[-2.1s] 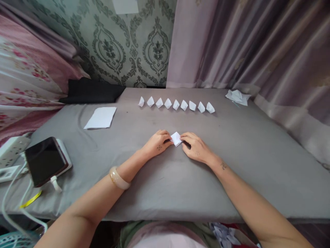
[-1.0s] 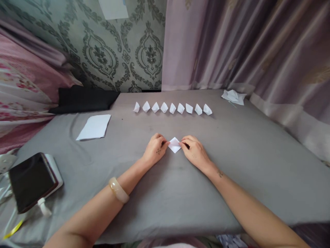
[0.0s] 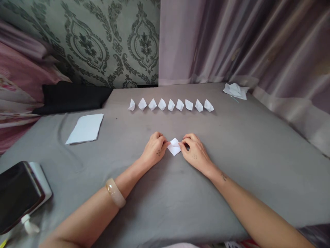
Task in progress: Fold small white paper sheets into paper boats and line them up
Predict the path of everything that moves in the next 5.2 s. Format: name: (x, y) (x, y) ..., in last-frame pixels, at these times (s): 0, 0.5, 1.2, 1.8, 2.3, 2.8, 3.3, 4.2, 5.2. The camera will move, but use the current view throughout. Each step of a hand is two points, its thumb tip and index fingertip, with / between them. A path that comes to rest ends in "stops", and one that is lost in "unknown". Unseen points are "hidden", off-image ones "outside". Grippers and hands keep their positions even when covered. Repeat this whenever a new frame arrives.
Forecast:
left hand: (169, 142)/(166, 145) (169, 142)/(166, 145) (169, 144)/(175, 145) (170, 149)/(173, 150) (162, 151)/(164, 155) (169, 154)/(172, 152) (167, 151)/(174, 152) (161, 143)/(167, 138) (169, 144)/(170, 144)
right hand: (181, 143)/(181, 147) (180, 143)/(181, 148) (181, 143)/(182, 147) (184, 152)/(174, 147) (175, 154)/(173, 148) (180, 151)/(172, 145) (175, 142)/(175, 145) (179, 146)/(178, 144) (182, 143)/(175, 143)

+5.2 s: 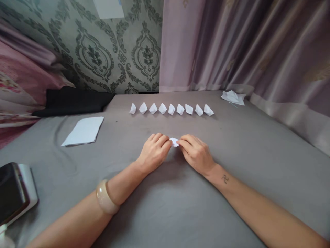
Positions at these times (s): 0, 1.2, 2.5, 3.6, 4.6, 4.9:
left hand: (170, 146)/(170, 146) (167, 144)/(164, 148) (170, 144)/(172, 145) (174, 138)/(168, 150) (174, 141)/(174, 140) (174, 142)/(173, 141)
right hand: (183, 144)/(176, 145) (179, 145)/(180, 150) stops

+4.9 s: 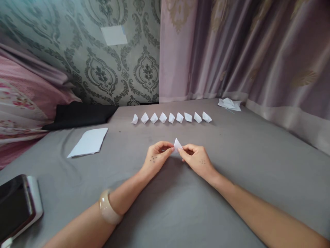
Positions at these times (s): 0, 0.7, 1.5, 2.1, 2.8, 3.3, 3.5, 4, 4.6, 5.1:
white folded paper boat: (177, 145) (177, 145) (176, 145) (177, 149) (176, 149) (177, 150) (176, 148) (175, 147) (173, 151) (173, 149)
right hand: (179, 149)/(177, 153) (178, 148)/(175, 149) (177, 149)/(176, 153) (181, 145)/(172, 146) (180, 145)/(176, 149) (180, 147)/(179, 151) (179, 147)/(178, 148) (177, 147)/(181, 143) (173, 147)/(173, 151) (174, 147)/(175, 147)

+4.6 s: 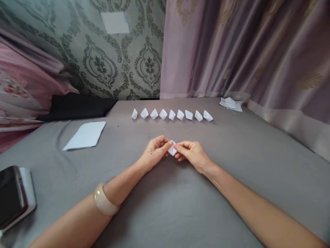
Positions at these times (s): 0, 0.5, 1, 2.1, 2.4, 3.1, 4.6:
left hand: (176, 142)/(172, 147) (175, 145)/(171, 142) (172, 143)/(172, 146) (172, 147)/(174, 146) (170, 145)/(170, 145) (166, 147)/(169, 146) (171, 150)/(170, 153)
right hand: (173, 145)/(173, 149) (174, 144)/(175, 145) (176, 146)/(171, 149) (178, 146)/(172, 146) (177, 146)/(172, 146) (180, 146)/(174, 144) (184, 151)/(181, 155)

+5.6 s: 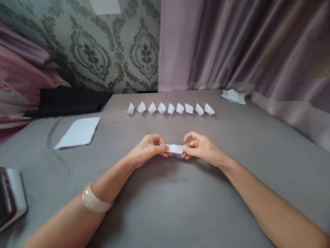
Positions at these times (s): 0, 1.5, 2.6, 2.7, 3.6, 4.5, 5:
white folded paper boat: (175, 149) (172, 144) (171, 142) (170, 141) (171, 147) stops
left hand: (171, 148)/(165, 148) (174, 139)/(172, 148) (171, 137)/(169, 134) (170, 136)/(169, 134) (170, 143)/(171, 147) (167, 150)/(167, 147) (168, 151)/(169, 151)
right hand: (181, 151)/(183, 144) (172, 151)/(173, 157) (174, 148)/(170, 150) (171, 148)/(168, 147) (174, 143)/(172, 147) (173, 151)/(174, 151) (178, 151)/(176, 147)

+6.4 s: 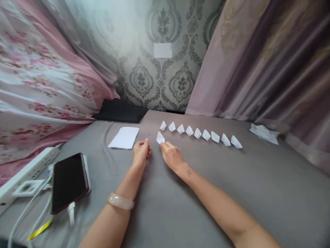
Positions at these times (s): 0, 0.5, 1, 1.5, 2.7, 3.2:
white folded paper boat: (160, 138) (154, 125) stops
left hand: (149, 139)/(148, 144) (148, 140)/(148, 143) (149, 139)/(148, 143) (150, 141)/(149, 145) (93, 178)/(41, 187) unknown
right hand: (162, 147)/(161, 148) (154, 132)/(153, 131) (154, 130)/(154, 129) (171, 180)/(166, 175) (184, 195)/(178, 195) (183, 195)/(177, 195)

